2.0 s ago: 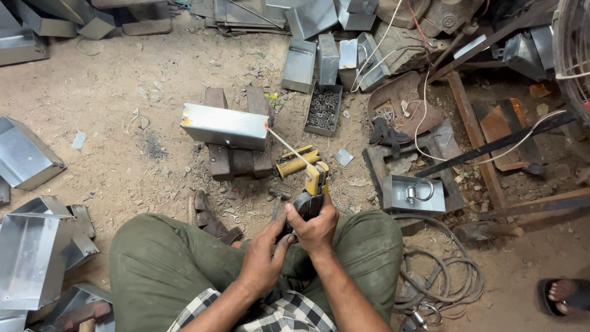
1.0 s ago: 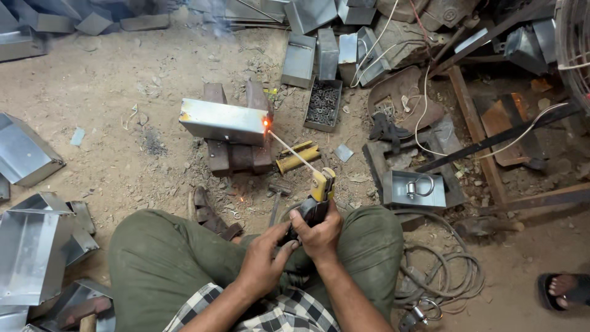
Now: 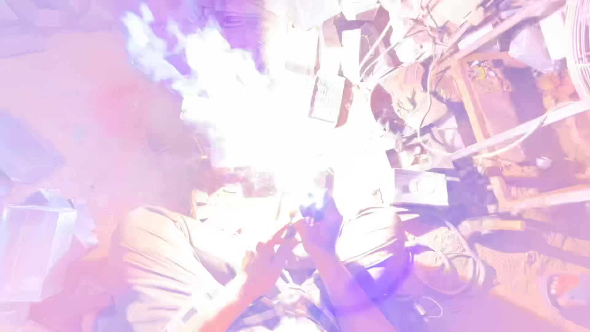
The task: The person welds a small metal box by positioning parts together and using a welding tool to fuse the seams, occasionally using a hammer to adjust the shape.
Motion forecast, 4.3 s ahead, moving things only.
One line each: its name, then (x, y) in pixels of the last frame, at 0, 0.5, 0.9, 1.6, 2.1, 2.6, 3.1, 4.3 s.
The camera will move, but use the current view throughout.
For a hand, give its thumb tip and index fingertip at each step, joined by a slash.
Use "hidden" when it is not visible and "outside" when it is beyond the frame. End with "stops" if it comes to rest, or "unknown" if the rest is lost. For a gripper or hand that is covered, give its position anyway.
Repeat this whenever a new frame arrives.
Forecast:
small open sheet-metal box: (223, 120) (223, 120) (227, 133) (229, 134) (227, 121) (225, 124) stops
yellow and black welding electrode holder with rod: (318, 196) (332, 193) (331, 195) (329, 195) (329, 197) (321, 196) stops
left hand: (291, 243)/(291, 220) (249, 178)/(248, 166) (227, 145)/(232, 118) (223, 106)/(226, 108) (222, 141)/(230, 132) (222, 151)/(229, 130) stops
right hand: (294, 208)/(308, 201) (304, 205)/(321, 198) (303, 206)/(321, 199) (301, 205)/(321, 198) (303, 210)/(320, 201) (296, 211)/(311, 204) (296, 212)/(308, 205) (294, 213)/(306, 205)

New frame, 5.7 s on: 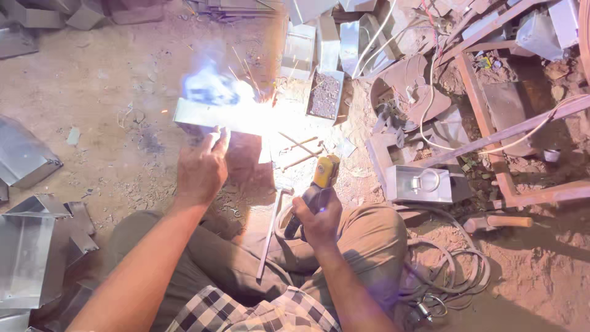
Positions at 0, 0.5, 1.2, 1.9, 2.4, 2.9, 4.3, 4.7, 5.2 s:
yellow and black welding electrode holder with rod: (320, 184) (328, 177) (324, 174) (334, 175) (325, 175) (325, 174) (339, 182) stops
left hand: (219, 156)/(226, 128) (222, 154)/(228, 133) (218, 159)/(228, 134) (222, 156)/(228, 134) (220, 157)/(228, 134) (218, 158)/(228, 134) (222, 106)/(222, 111) (228, 96)/(229, 97) (223, 100)/(225, 99)
right hand: (296, 201)/(308, 193) (304, 190)/(315, 186) (300, 189)/(312, 186) (308, 188)/(319, 183) (302, 190)/(313, 186) (301, 190)/(311, 188) (317, 191)/(327, 190) stops

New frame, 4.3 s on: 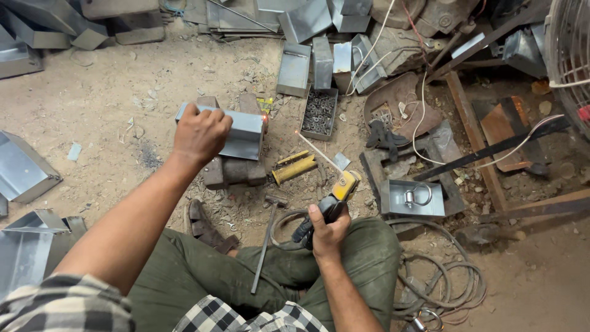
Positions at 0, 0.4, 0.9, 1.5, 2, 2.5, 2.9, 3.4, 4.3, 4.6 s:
small open sheet-metal box: (224, 132) (222, 129) (221, 132) (213, 137) (217, 140) (220, 154) stops
yellow and black welding electrode holder with rod: (336, 197) (338, 197) (338, 198) (336, 201) (334, 201) (331, 202) (322, 202) (313, 192) (314, 197) (309, 195)
left hand: (219, 124)/(220, 128) (226, 113)/(227, 115) (221, 117)/(223, 116) (202, 146)/(196, 149) (202, 153)/(207, 154) (220, 144)/(224, 138) (221, 168)/(216, 141) (220, 172)/(217, 148) stops
right hand: (313, 207)/(324, 205) (315, 205)/(326, 203) (315, 206)/(327, 203) (313, 209)/(323, 206) (310, 209)/(323, 207) (305, 212)/(319, 209) (296, 214)/(313, 206) (285, 210)/(301, 202) stops

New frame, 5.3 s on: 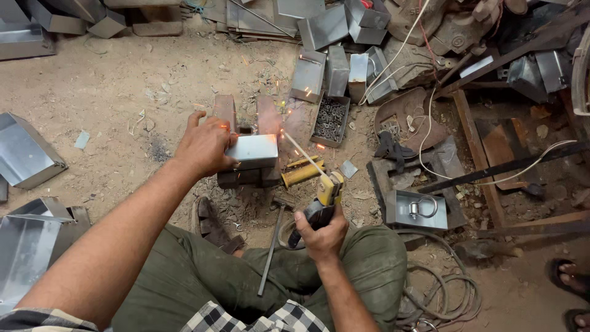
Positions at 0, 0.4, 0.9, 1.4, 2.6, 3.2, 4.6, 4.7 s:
yellow and black welding electrode holder with rod: (325, 200) (321, 199) (321, 199) (324, 198) (325, 194) (326, 208) (327, 211) (326, 214)
left hand: (235, 165)/(231, 147) (233, 167)/(232, 146) (233, 165)/(234, 142) (230, 165)/(230, 144) (230, 160)/(226, 141) (262, 207)/(251, 183) (295, 278)/(290, 248) (296, 281)/(291, 249)
right hand: (297, 213)/(314, 202) (295, 212)/(311, 206) (294, 213)/(309, 203) (298, 211)/(314, 203) (300, 207)/(316, 196) (300, 221)/(318, 212) (301, 226)/(318, 216) (300, 227)/(317, 218)

